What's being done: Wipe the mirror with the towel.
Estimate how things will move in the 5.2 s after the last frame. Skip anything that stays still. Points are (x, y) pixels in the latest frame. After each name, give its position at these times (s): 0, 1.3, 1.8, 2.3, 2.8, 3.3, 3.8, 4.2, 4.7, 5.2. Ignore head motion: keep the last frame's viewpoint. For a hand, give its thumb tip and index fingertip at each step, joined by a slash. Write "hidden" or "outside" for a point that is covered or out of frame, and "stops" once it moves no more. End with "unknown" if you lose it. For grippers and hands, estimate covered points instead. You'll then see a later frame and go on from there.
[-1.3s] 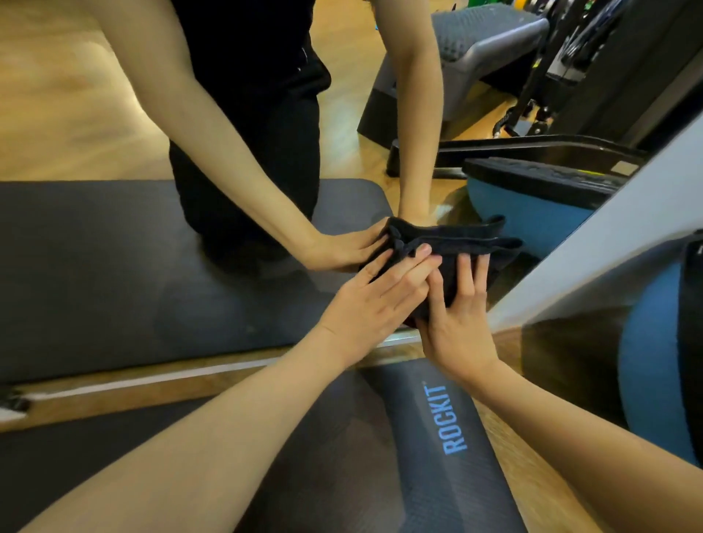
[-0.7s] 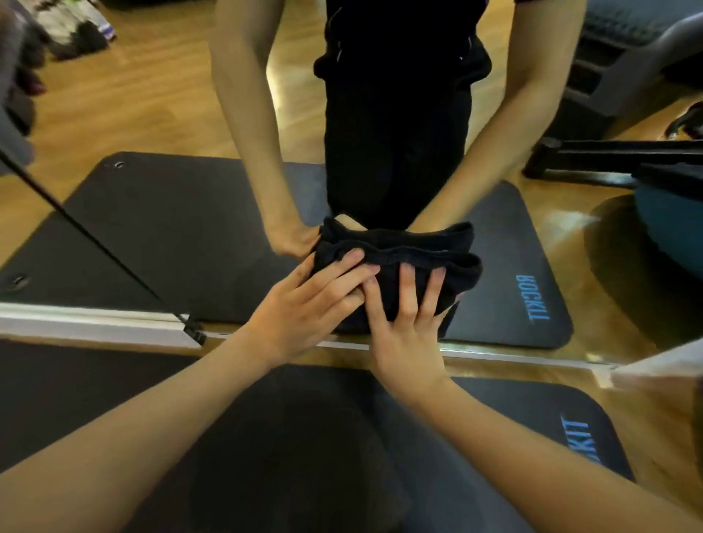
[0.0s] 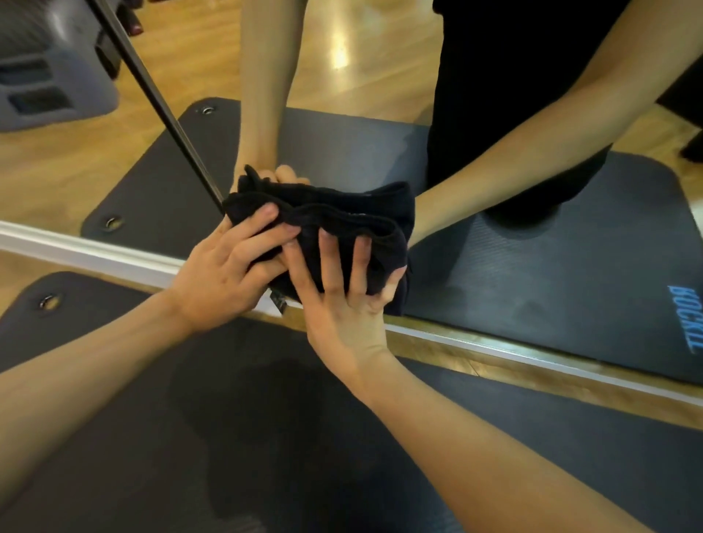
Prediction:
dark folded towel: (316, 251) outside outside outside outside (628, 377) (442, 336) (416, 325) (325, 320) (346, 326)
left hand: (278, 253)/(288, 241) (698, 384)/outside outside outside outside (532, 372)/(603, 360) (358, 350)/(421, 330) (343, 347)/(393, 318) (249, 336)/(286, 310) (303, 372)/(309, 316)
right hand: (324, 296)/(313, 237) outside outside outside outside (561, 372)/(638, 354) (396, 365)/(431, 318) (409, 357)/(414, 314) (308, 347)/(302, 303) (341, 343)/(331, 317)

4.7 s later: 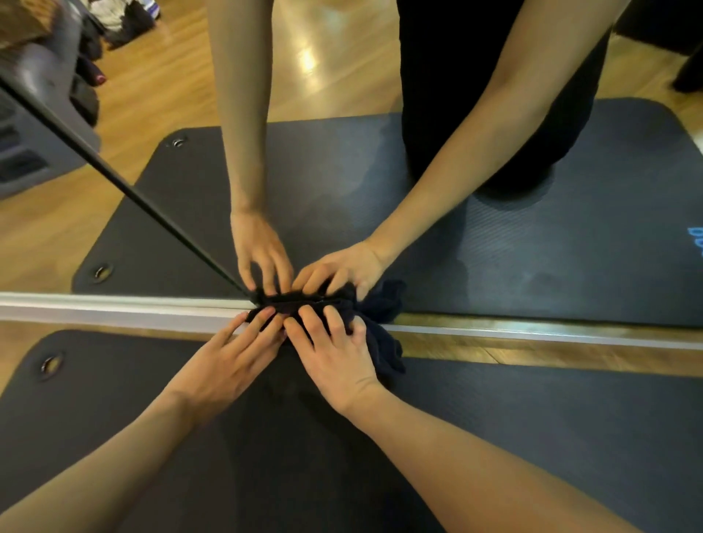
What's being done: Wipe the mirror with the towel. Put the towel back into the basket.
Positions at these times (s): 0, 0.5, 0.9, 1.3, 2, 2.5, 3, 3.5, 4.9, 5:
dark folded towel: (326, 333) (348, 336) (396, 341) (527, 143) outside hidden hidden hidden hidden hidden
left hand: (251, 363)/(282, 331) (311, 392)/(307, 333) (335, 344)/(353, 291) (349, 113)/(422, 9) (125, 18)/outside unknown
right hand: (314, 364)/(298, 319) (344, 354)/(329, 330) (456, 317)/(389, 251) (643, 167)/(449, 15) unknown

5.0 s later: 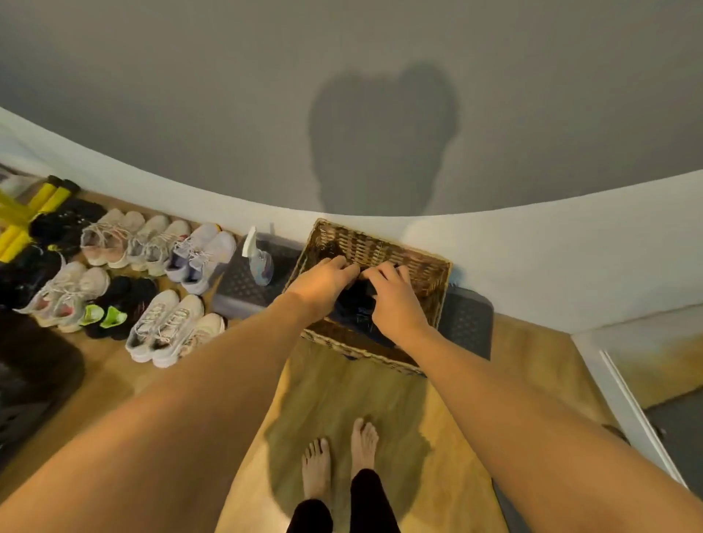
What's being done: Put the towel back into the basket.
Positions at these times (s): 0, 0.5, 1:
left hand: (331, 296)/(349, 283) (347, 309)/(357, 291) (347, 325)/(359, 296)
right hand: (381, 303)/(364, 274) (377, 313)/(371, 290) (365, 324)/(370, 297)

